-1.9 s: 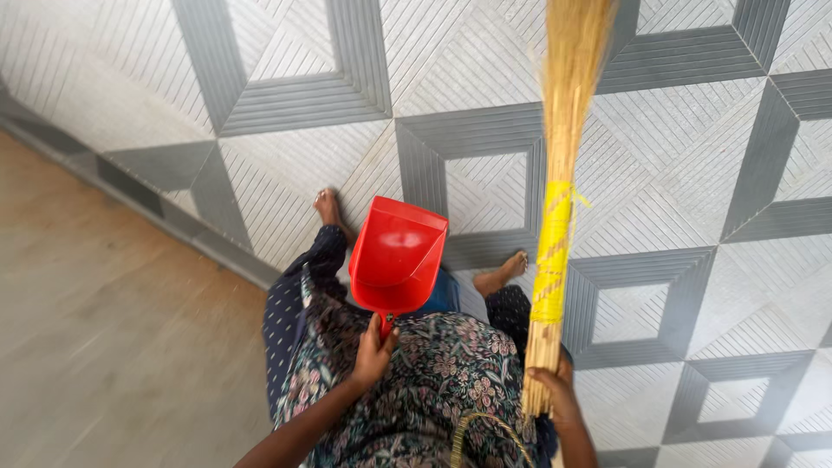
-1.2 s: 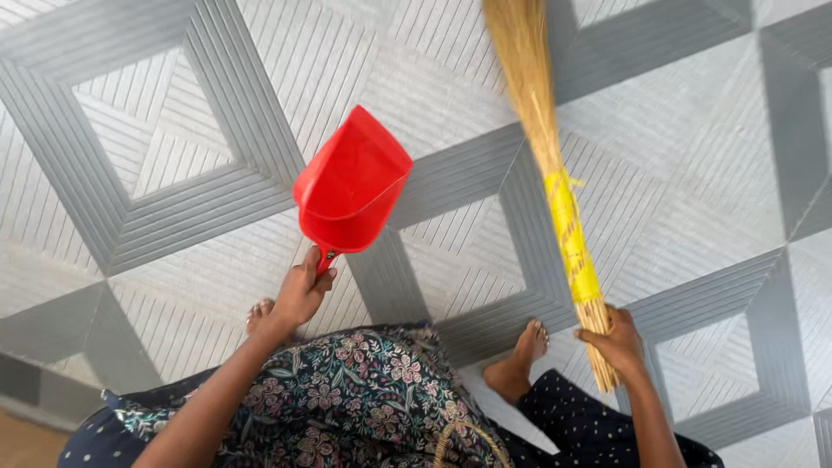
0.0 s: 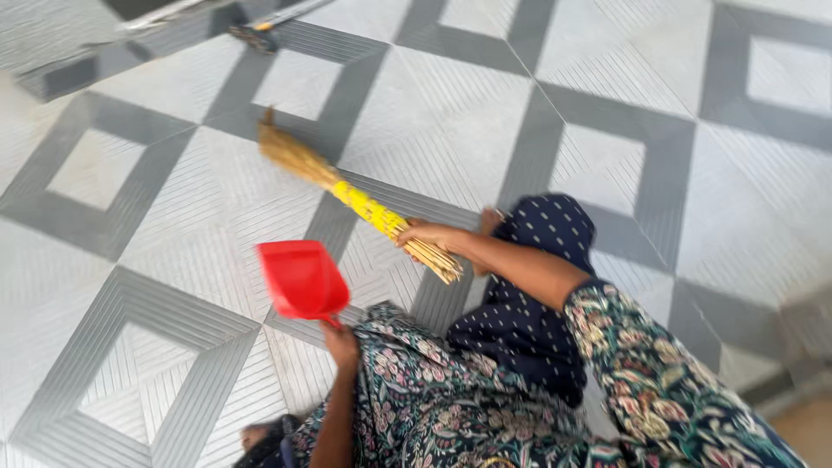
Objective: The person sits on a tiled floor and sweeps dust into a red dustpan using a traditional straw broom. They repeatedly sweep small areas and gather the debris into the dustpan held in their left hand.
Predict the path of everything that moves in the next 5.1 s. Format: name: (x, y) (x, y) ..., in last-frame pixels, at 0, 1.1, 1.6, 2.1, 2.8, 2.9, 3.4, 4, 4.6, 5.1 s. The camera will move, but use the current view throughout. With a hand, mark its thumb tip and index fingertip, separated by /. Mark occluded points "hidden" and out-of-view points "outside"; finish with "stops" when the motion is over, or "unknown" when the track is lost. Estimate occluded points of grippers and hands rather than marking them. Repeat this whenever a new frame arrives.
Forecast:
red plastic dustpan: (303, 281) (270, 283) (323, 304) (317, 314) (323, 306) (320, 307) (323, 307) (331, 306) stops
straw broom with yellow wrap: (345, 192) (366, 211) (361, 130) (465, 161) (288, 208) (295, 179) (490, 165) (314, 221) (375, 117) (518, 178)
left hand: (340, 316)/(317, 304) (287, 333)/(284, 331) (330, 342)/(329, 343) (325, 345)/(326, 347) (333, 337)/(328, 336) (330, 338)/(326, 338) (330, 338)/(326, 338) (334, 340)/(332, 340) stops
right hand: (398, 243)/(402, 238) (415, 286)/(416, 249) (408, 213)/(418, 181) (436, 214)/(441, 214) (373, 252)/(367, 241) (378, 233)/(371, 219) (440, 194)/(444, 195) (371, 280)/(374, 258) (406, 190)/(412, 177) (459, 184)/(461, 188)

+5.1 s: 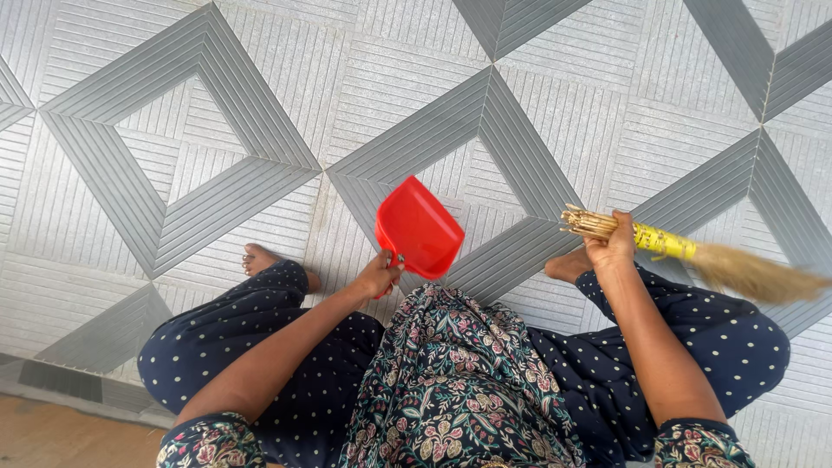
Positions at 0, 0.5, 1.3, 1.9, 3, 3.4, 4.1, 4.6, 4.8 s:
red plastic dustpan: (417, 230) (401, 210) (429, 241) stops
straw broom with yellow wrap: (684, 250) (544, 108) (629, 121) (663, 192) (630, 70) (704, 284) (600, 108) (450, 124) (493, 84)
left hand: (403, 266)/(398, 262) (399, 246)/(395, 240) (418, 267)/(414, 259) (416, 266)/(413, 258) (404, 272)/(401, 263) (404, 274)/(401, 263) (404, 278)/(397, 270) (407, 279)/(403, 266) (401, 278)/(396, 265)
right hand: (617, 209)/(612, 211) (530, 209)/(538, 195) (599, 190)/(612, 170) (593, 202)/(594, 203) (593, 179)/(626, 160) (676, 210)/(665, 205) (561, 190)/(574, 174) (506, 222)/(498, 191) (531, 206)/(532, 168)

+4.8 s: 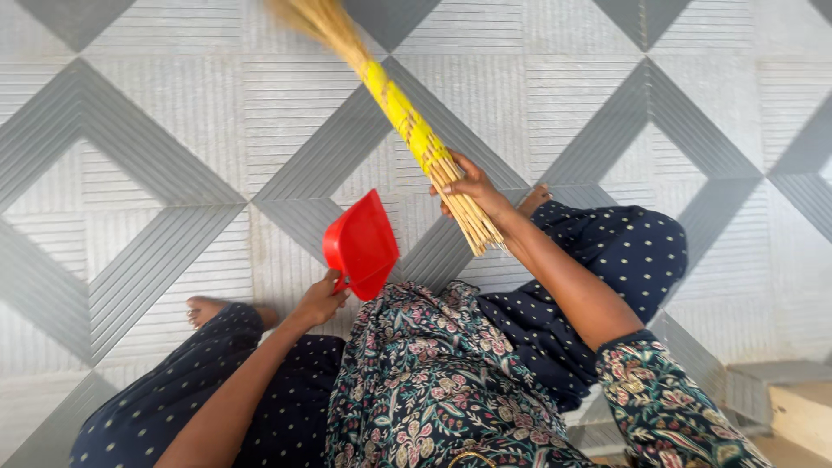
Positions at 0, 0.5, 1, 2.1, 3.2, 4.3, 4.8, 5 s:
red plastic dustpan: (361, 246) (362, 252) (365, 248) (330, 219) (324, 219) (301, 216) (308, 218) (309, 219)
straw broom with yellow wrap: (377, 79) (672, 200) (639, 168) (358, 68) (557, 88) (533, 40) (579, 168) (523, 107)
left hand: (347, 290)/(340, 278) (348, 296)/(342, 284) (350, 291)/(345, 279) (330, 259)/(325, 256) (327, 263)/(321, 257) (310, 257)/(304, 252) (315, 261)/(310, 256) (315, 262)/(309, 256)
right hand: (445, 190)/(440, 152) (614, 152)/(605, 155) (554, 156)/(560, 159) (443, 196)/(435, 166) (506, 156)/(514, 150) (502, 133)/(508, 123) (494, 182)/(499, 183) (467, 182)/(473, 176)

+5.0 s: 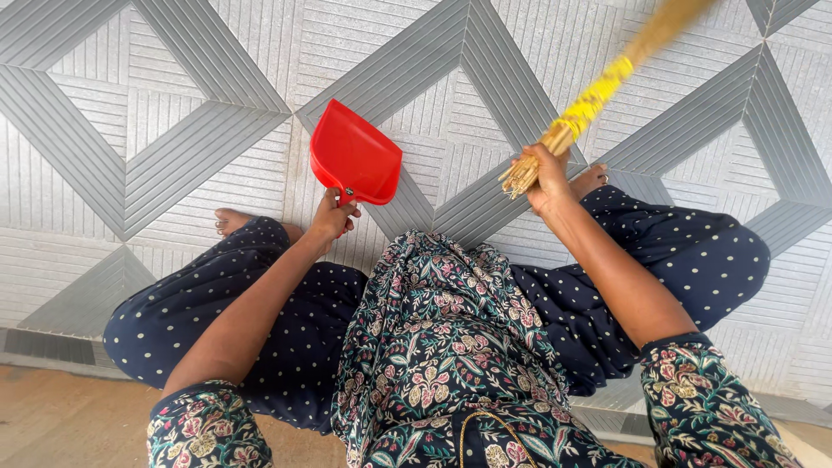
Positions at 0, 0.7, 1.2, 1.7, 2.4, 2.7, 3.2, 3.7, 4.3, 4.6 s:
red plastic dustpan: (355, 156) (355, 160) (355, 160) (354, 156) (363, 156) (351, 164) (352, 167) (342, 164) (322, 146) (324, 149)
straw broom with yellow wrap: (615, 74) (364, 69) (665, 19) (538, 136) (380, 26) (663, 14) (665, 171) outside outside outside
left hand: (353, 202)/(348, 195) (355, 205)/(349, 197) (355, 206)/(349, 198) (353, 204)/(347, 194) (357, 208)/(350, 198) (350, 213)/(344, 205) (351, 218)/(346, 210) (352, 215)/(346, 207) (330, 200)/(320, 191) (335, 196)/(325, 189)
right hand: (529, 148)/(536, 144) (438, 197)/(435, 159) (585, 100)/(586, 101) (458, 241)/(491, 217) (448, 166)/(435, 148) (589, 101)/(586, 99) (601, 98)/(589, 98) (452, 68)/(460, 60) (422, 90)/(411, 94) (476, 31)/(455, 35)

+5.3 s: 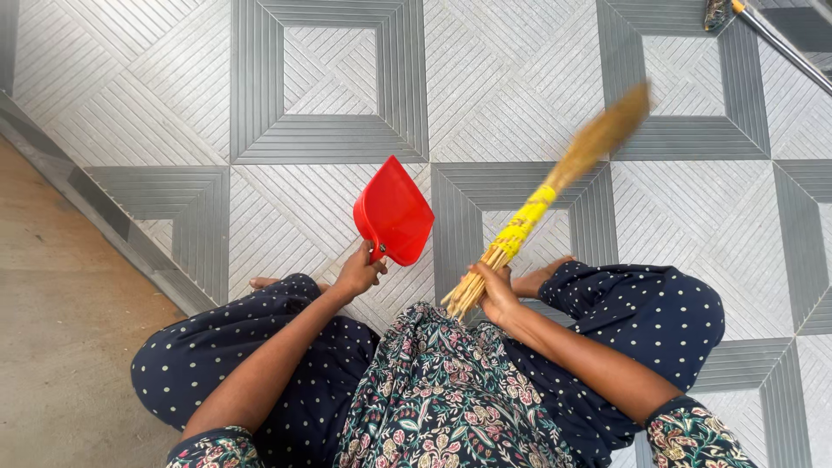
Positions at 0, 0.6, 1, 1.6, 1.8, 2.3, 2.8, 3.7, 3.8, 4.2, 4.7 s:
red plastic dustpan: (393, 213) (384, 205) (365, 183) (311, 175) (316, 172) (303, 183) (308, 195) (296, 212) (292, 215) (299, 202) (312, 168)
straw broom with yellow wrap: (541, 199) (433, 123) (582, 129) (542, 256) (514, 212) (570, 132) (700, 128) (546, 136) (512, 131) (409, 125) (563, 74)
left hand: (384, 260)/(378, 249) (377, 254)/(370, 242) (367, 235)/(360, 226) (322, 205)/(324, 206) (325, 206)/(326, 207) (313, 215)/(312, 218) (321, 228)/(321, 231) (302, 250)/(305, 250) (298, 250)/(301, 251) (314, 238)/(308, 236) (331, 205)/(324, 205)
right hand: (475, 265)/(478, 262) (450, 207)/(449, 203) (553, 234)/(563, 217) (473, 321)/(481, 319) (471, 281)/(471, 284) (563, 226)/(567, 217) (619, 228)/(644, 213) (500, 213)/(522, 193) (480, 219)/(500, 195) (444, 216)/(451, 187) (549, 159)/(555, 150)

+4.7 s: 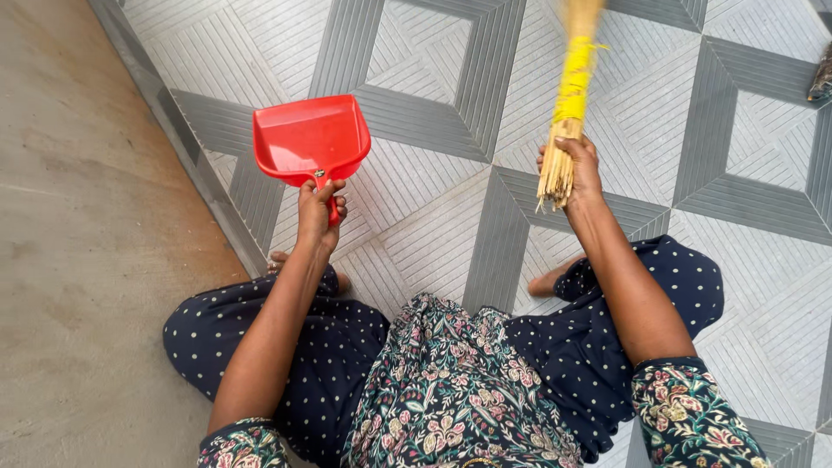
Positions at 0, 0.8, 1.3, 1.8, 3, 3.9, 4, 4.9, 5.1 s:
red plastic dustpan: (311, 140) (305, 149) (328, 154) (330, 152) (337, 168) (357, 171) (362, 173) (366, 172) (351, 167)
straw broom with yellow wrap: (580, 52) (561, 140) (433, 119) (631, 52) (456, 115) (558, 50) (581, 89) (505, 89) (443, 100)
left hand: (330, 181)/(322, 180) (319, 187)/(316, 186) (333, 189)/(329, 191) (335, 190)/(331, 191) (343, 204)/(337, 205) (354, 208)/(351, 208) (357, 210)/(356, 210) (362, 208)/(357, 209) (356, 201)/(348, 201)
right hand: (558, 143)/(565, 134) (502, 208)/(518, 193) (472, 219)/(472, 185) (591, 154)/(627, 137) (459, 218)/(473, 173) (525, 149)/(545, 136) (531, 149)/(543, 146) (482, 187)/(499, 154) (459, 202)/(471, 169)

